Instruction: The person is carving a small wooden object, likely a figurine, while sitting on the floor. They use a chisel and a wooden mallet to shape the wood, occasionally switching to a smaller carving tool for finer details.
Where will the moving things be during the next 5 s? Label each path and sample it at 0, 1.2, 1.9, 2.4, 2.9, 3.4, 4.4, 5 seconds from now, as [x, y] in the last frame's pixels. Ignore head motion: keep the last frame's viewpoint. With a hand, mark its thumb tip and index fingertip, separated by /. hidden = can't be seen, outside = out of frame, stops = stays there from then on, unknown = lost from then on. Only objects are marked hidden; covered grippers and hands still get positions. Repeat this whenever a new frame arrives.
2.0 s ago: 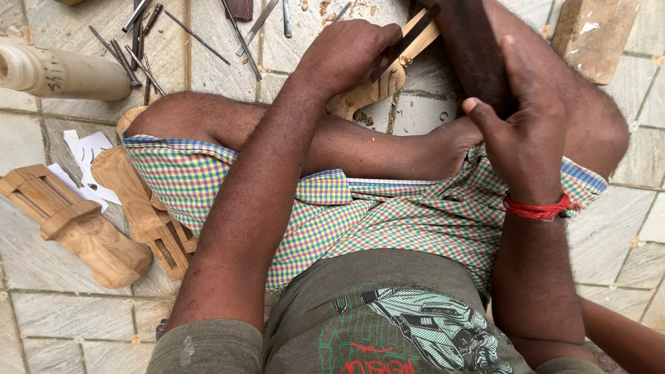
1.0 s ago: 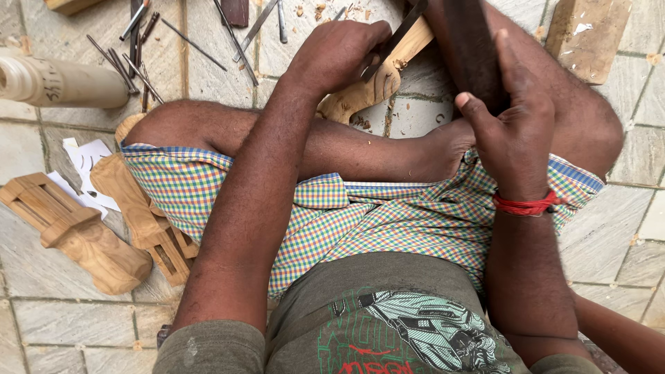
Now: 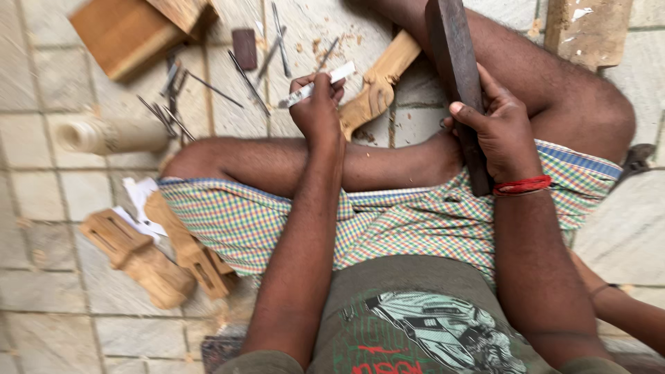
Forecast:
dark wooden mallet stick: [459, 88] [405, 162] [477, 92] [513, 78] [474, 88] [457, 80] [445, 65] [413, 64]
wide flat steel chisel: [317, 85] [361, 109] [294, 68] [305, 62] stops
narrow steel gouge: [281, 39] [281, 39] [281, 39] [283, 47] [347, 27] [364, 42] [364, 55] [364, 56]
left hand: [322, 73]/[317, 75] [355, 131]/[356, 122] [307, 88]/[301, 77] [292, 62]/[272, 56] [348, 55]/[353, 48] [364, 66]/[367, 66] [368, 70]/[366, 62] [365, 74]/[363, 65]
right hand: [453, 109]/[467, 63] [416, 166]/[401, 137] [471, 125]/[472, 92] [499, 103]/[494, 90] [488, 136]/[482, 77] [466, 126]/[477, 74] [440, 114]/[478, 52] [421, 112]/[451, 42]

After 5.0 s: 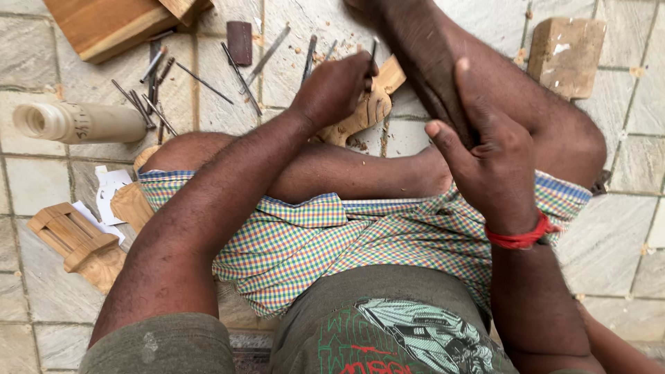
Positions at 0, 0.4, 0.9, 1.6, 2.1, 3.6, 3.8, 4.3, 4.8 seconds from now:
dark wooden mallet stick: [431, 73] [418, 67] [492, 66] [554, 97] [653, 210] [645, 186] stops
wide flat steel chisel: [309, 60] [309, 60] [309, 60] [309, 60] [309, 60] [305, 74] [313, 73] [373, 146] [397, 120]
narrow steel gouge: [371, 63] [372, 64] [339, 62] [302, 60] [288, 52] hidden [271, 75] stops
left hand: [368, 81]/[366, 73] [368, 82]/[368, 70] [357, 102]/[358, 101] [297, 91]/[293, 81] [303, 82]/[293, 87] [303, 100]/[293, 97] [301, 92]/[295, 88] [368, 148]/[375, 143] [372, 135]/[342, 94]
right hand: [426, 124]/[463, 57] [427, 138]/[452, 80] [482, 132]/[508, 90] [522, 138]/[553, 95] [623, 210]/[634, 214] [447, 102]/[452, 86] [460, 109]/[466, 92] [388, 157]/[380, 113] [404, 134]/[399, 104]

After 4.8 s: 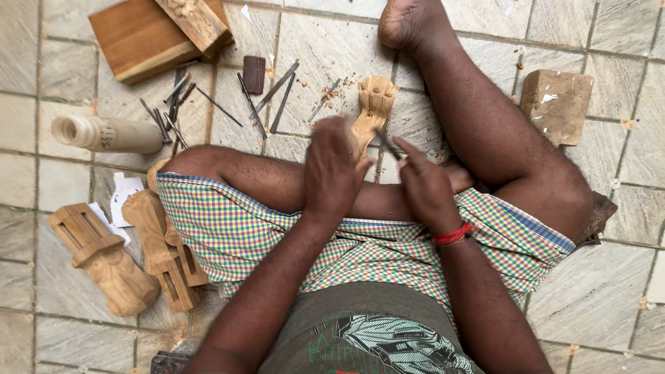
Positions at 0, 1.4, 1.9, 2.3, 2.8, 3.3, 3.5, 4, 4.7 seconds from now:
wide flat steel chisel: [393, 149] [360, 135] [361, 126] [363, 126] [370, 125] [366, 121] [370, 131] [362, 124] [363, 130]
left hand: [371, 160]/[347, 123] [353, 160]/[328, 132] [368, 147]/[336, 150] [367, 144]/[335, 149] [368, 143]/[335, 146] [365, 140]/[335, 146] stops
right hand: [399, 162]/[396, 135] [369, 149]/[369, 141] [371, 145]/[371, 139] [371, 143]/[371, 140] [372, 141]/[372, 136] [372, 135]/[368, 130] [378, 152]/[374, 145] [369, 141]/[367, 134] [374, 143]/[369, 135]

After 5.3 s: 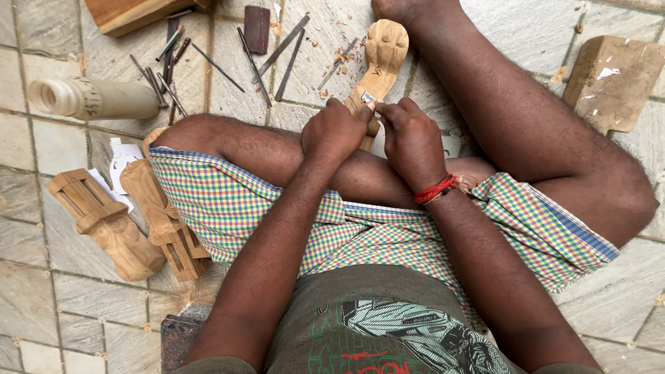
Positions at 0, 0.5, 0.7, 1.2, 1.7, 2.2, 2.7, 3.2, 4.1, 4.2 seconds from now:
left hand: [371, 109]/[335, 115] [368, 100]/[338, 114] [369, 108]/[336, 113] [378, 111]/[336, 112] [379, 106]/[338, 109] [382, 112]/[338, 109] stops

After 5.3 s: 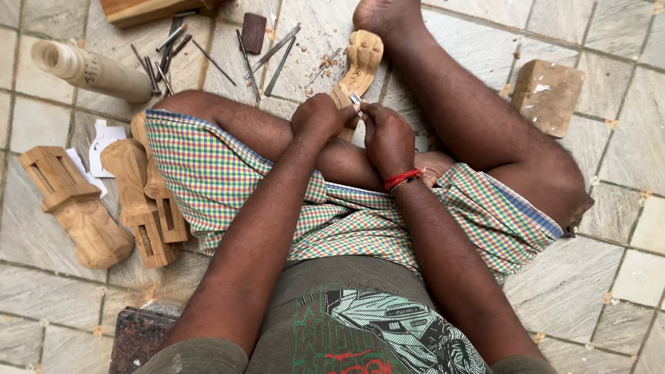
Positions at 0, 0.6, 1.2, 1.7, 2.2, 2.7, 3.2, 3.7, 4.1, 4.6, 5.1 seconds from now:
wide flat steel chisel: [359, 104] [360, 105] [357, 97] [356, 92] [354, 87] [350, 89] [348, 84] [345, 80] [345, 81] [347, 80] [346, 100]
left hand: [360, 108]/[329, 114] [365, 108]/[328, 113] [362, 103]/[329, 110] [358, 100]/[328, 109] [356, 99]/[328, 108] [354, 98]/[330, 111] [352, 95]/[330, 108] [351, 94]/[328, 110] [346, 93]/[329, 108] [305, 78]/[305, 73] [292, 58]/[298, 47]
right hand: [363, 109]/[361, 101] [365, 109]/[362, 102] [363, 104]/[361, 96] [358, 96]/[355, 88] [356, 95]/[355, 87] [354, 95]/[350, 86] [352, 91]/[349, 83] [350, 91]/[349, 84] [350, 91]/[347, 81] [355, 85]/[351, 81] [357, 100]/[354, 103]

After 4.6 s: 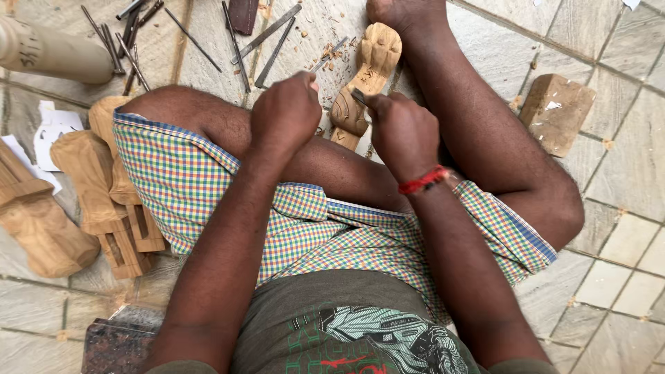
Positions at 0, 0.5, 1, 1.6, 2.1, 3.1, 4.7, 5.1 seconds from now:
wide flat steel chisel: [364, 99] [360, 119] [362, 131] [358, 89] [354, 86] [359, 100] [364, 60] [370, 60]
left hand: [314, 90]/[312, 81] [301, 67]/[306, 52] [301, 59]/[301, 43] [305, 57]/[305, 41] [305, 58]/[305, 42] [311, 60]/[311, 44] [356, 83]/[354, 76] [356, 82]/[357, 80]
right hand: [373, 106]/[368, 100] [373, 122]/[368, 123] [372, 126]/[375, 130] [372, 100]/[356, 96] [368, 97]/[363, 96] [371, 101]/[364, 102] [516, 257]/[513, 251] unknown

